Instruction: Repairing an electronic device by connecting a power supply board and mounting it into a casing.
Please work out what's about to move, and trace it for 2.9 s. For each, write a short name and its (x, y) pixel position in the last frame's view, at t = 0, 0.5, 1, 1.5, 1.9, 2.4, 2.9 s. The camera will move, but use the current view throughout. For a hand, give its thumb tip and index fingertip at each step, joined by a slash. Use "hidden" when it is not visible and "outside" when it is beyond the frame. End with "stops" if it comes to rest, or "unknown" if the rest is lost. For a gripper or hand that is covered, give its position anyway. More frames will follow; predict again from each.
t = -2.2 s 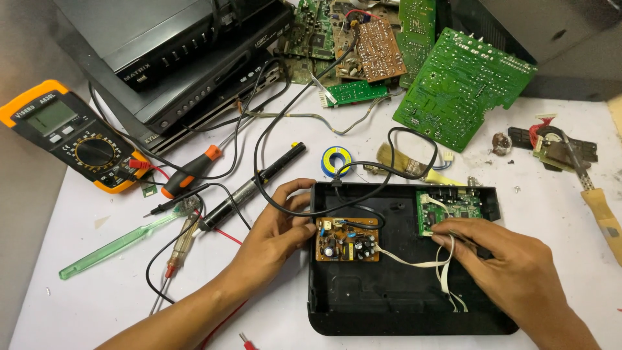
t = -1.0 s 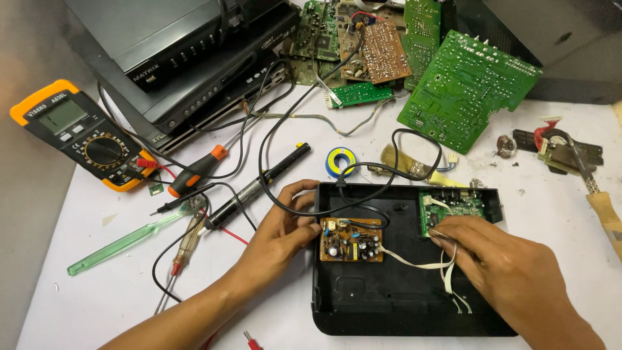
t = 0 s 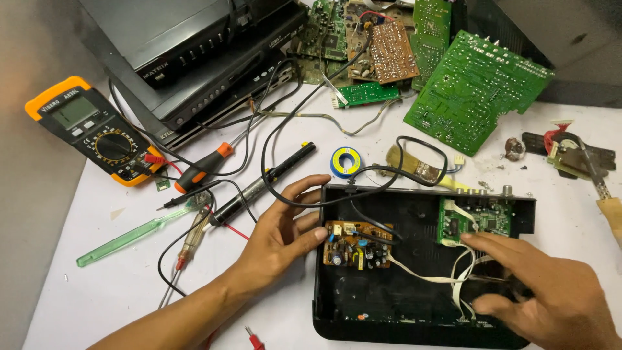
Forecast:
black device casing with circuit boards: (423, 264) (430, 273) (430, 277) (417, 275) (413, 279) (413, 282) (415, 284)
small metal-shaft screwdriver: (486, 279) (557, 254) (569, 273) (496, 250) (485, 260) (519, 214) (482, 169)
left hand: (327, 233)/(328, 180) (330, 247)/(335, 185) (327, 264)/(339, 200) (322, 245)/(330, 209) (311, 247)/(325, 210) (325, 239)/(330, 208) (322, 216)/(327, 197)
right hand: (472, 304)/(468, 239) (582, 245)/(552, 223) (611, 259)/(580, 245) (510, 228)/(481, 237) (475, 250)/(462, 255) (493, 211)/(494, 189) (469, 175)/(474, 161)

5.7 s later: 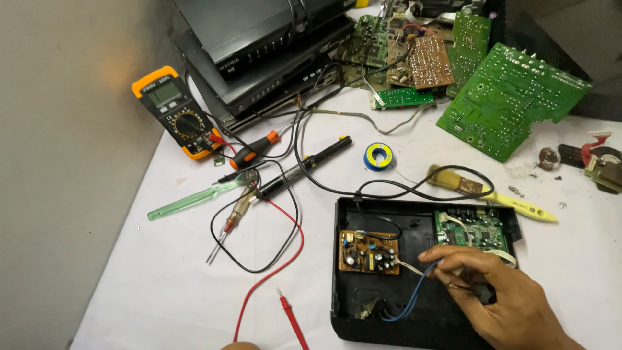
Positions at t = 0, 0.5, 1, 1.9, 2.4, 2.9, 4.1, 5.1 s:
black device casing with circuit boards: (426, 274) (426, 274) (426, 274) (422, 265) (433, 245) (454, 251) (445, 244) (449, 258)
small metal-shaft screwdriver: (478, 290) (483, 287) (494, 284) (479, 284) (419, 313) (391, 296) (376, 313) (365, 312)
power switch with blue wires and white connector: (398, 309) (402, 310) (408, 308) (393, 300) (397, 273) (399, 278) (432, 274) (437, 281)
right hand: (449, 280)/(441, 263) (451, 279)/(449, 251) (459, 270)/(461, 259) (440, 268)/(433, 259) (411, 298)/(410, 272) (389, 286)/(395, 268) (392, 309)/(371, 275) (364, 324)/(364, 273)

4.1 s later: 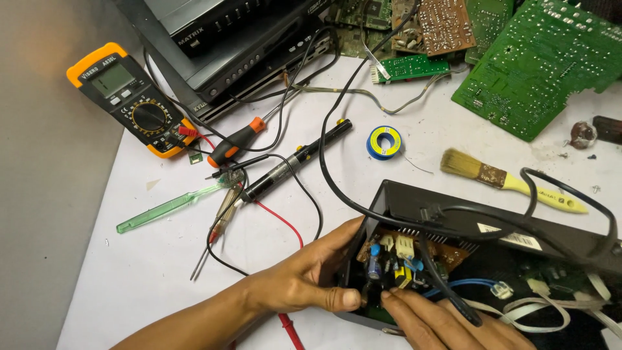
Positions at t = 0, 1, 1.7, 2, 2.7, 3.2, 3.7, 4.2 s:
black device casing with circuit boards: (491, 272) (487, 277) (478, 276) (479, 267) (480, 282) (488, 281) (497, 278) (533, 288)
small metal-shaft screwdriver: (394, 332) (381, 328) (399, 332) (403, 325) (393, 333) (392, 337) (392, 339) hidden
power switch with blue wires and white connector: (457, 285) (462, 291) (481, 296) (481, 286) (481, 303) (477, 300) (474, 295) (457, 290)
left hand: (359, 299)/(392, 224) (337, 322)/(364, 230) (348, 311)/(379, 223) (347, 307)/(373, 224) (352, 302)/(381, 235) (370, 287)/(388, 220) (374, 277)/(386, 216) (382, 270)/(382, 206)
right hand: (412, 325)/(386, 288) (379, 342)/(377, 283) outside/(388, 292) outside/(391, 288) outside/(383, 290) (404, 343)/(388, 287) (394, 337)/(388, 283) (397, 314)/(389, 288)

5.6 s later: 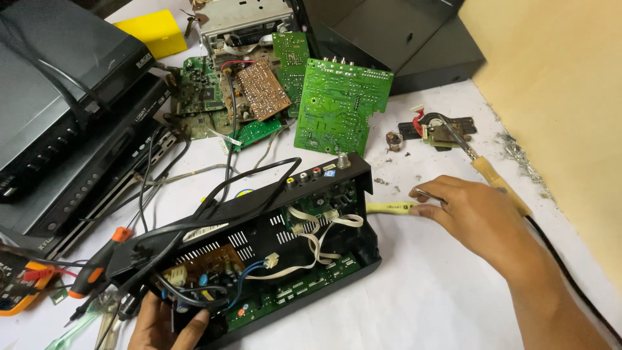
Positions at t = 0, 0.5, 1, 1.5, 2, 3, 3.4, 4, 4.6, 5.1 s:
black device casing with circuit boards: (251, 248) (257, 249) (262, 252) (297, 244) (269, 256) (282, 274) (264, 277) (292, 275) (292, 288) (281, 270)
small metal-shaft screwdriver: (430, 195) (408, 184) (398, 185) (439, 275) (276, 346) outside outside outside outside outside
power switch with blue wires and white connector: (238, 282) (244, 287) (250, 286) (263, 281) (263, 280) hidden hidden hidden hidden hidden
left hand: (207, 312)/(179, 270) (213, 314)/(178, 275) (216, 317)/(177, 276) (219, 310)/(212, 275) (210, 317)/(209, 278) (216, 319)/(213, 292) (199, 342)/(211, 290) outside/(217, 281) (215, 348)/(225, 284) outside/(223, 277)
right hand: (417, 207)/(417, 197) (395, 184)/(393, 178) (388, 184)/(388, 175) (401, 277)/(383, 260) outside/(259, 314) outside/(266, 335) outside/(277, 330) outside/(266, 334) outside/(255, 338) outside/(265, 333)

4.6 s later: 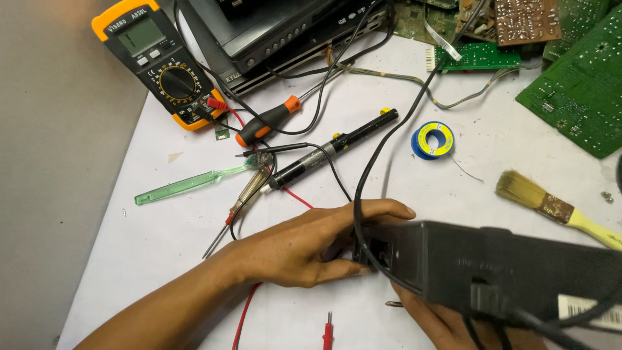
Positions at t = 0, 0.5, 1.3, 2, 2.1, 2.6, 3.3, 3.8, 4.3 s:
black device casing with circuit boards: (510, 270) (501, 240) (493, 227) (488, 215) (489, 211) (508, 212) (497, 202) (502, 203) (500, 206)
small metal-shaft screwdriver: (395, 304) (396, 305) (408, 308) (418, 278) (423, 275) (428, 255) (439, 268) (424, 285) (408, 292)
power switch with blue wires and white connector: hidden hidden hidden hidden hidden (524, 256) (401, 255) (399, 263) (397, 263)
left hand: (365, 269)/(405, 215) (370, 276)/(400, 204) (373, 276)/(406, 210) (372, 283)/(395, 208) (375, 287)/(386, 211) (381, 288)/(369, 174) (390, 282)/(411, 249) (390, 286)/(415, 251) (391, 292)/(415, 252)
right hand: outside/(399, 283) outside/(392, 277) (422, 322)/(401, 281) (424, 269)/(410, 253) (432, 271)/(415, 249) (442, 263)/(432, 245) (456, 262)/(439, 253) (420, 274)/(410, 258) (414, 274)/(400, 264)

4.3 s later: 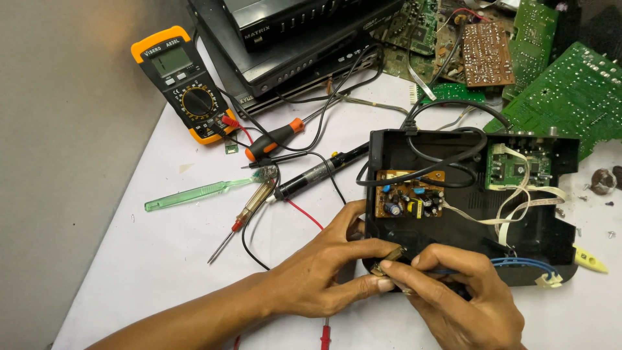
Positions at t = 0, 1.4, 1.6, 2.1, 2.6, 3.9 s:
black device casing with circuit boards: (473, 209) (489, 217) (491, 222) (483, 224) stops
small metal-shaft screwdriver: (400, 287) (428, 294) (416, 295) (413, 294) (412, 289) (418, 289)
power switch with blue wires and white connector: (391, 261) (408, 263) (401, 261) stops
left hand: (387, 283)/(406, 250) (382, 289)/(377, 243) (380, 288)/(371, 244) stops
right hand: (405, 272)/(393, 262) (427, 277)/(413, 267) (436, 335)/(403, 265) (423, 283)/(398, 268) (422, 289)/(400, 268) (424, 288)/(403, 271)

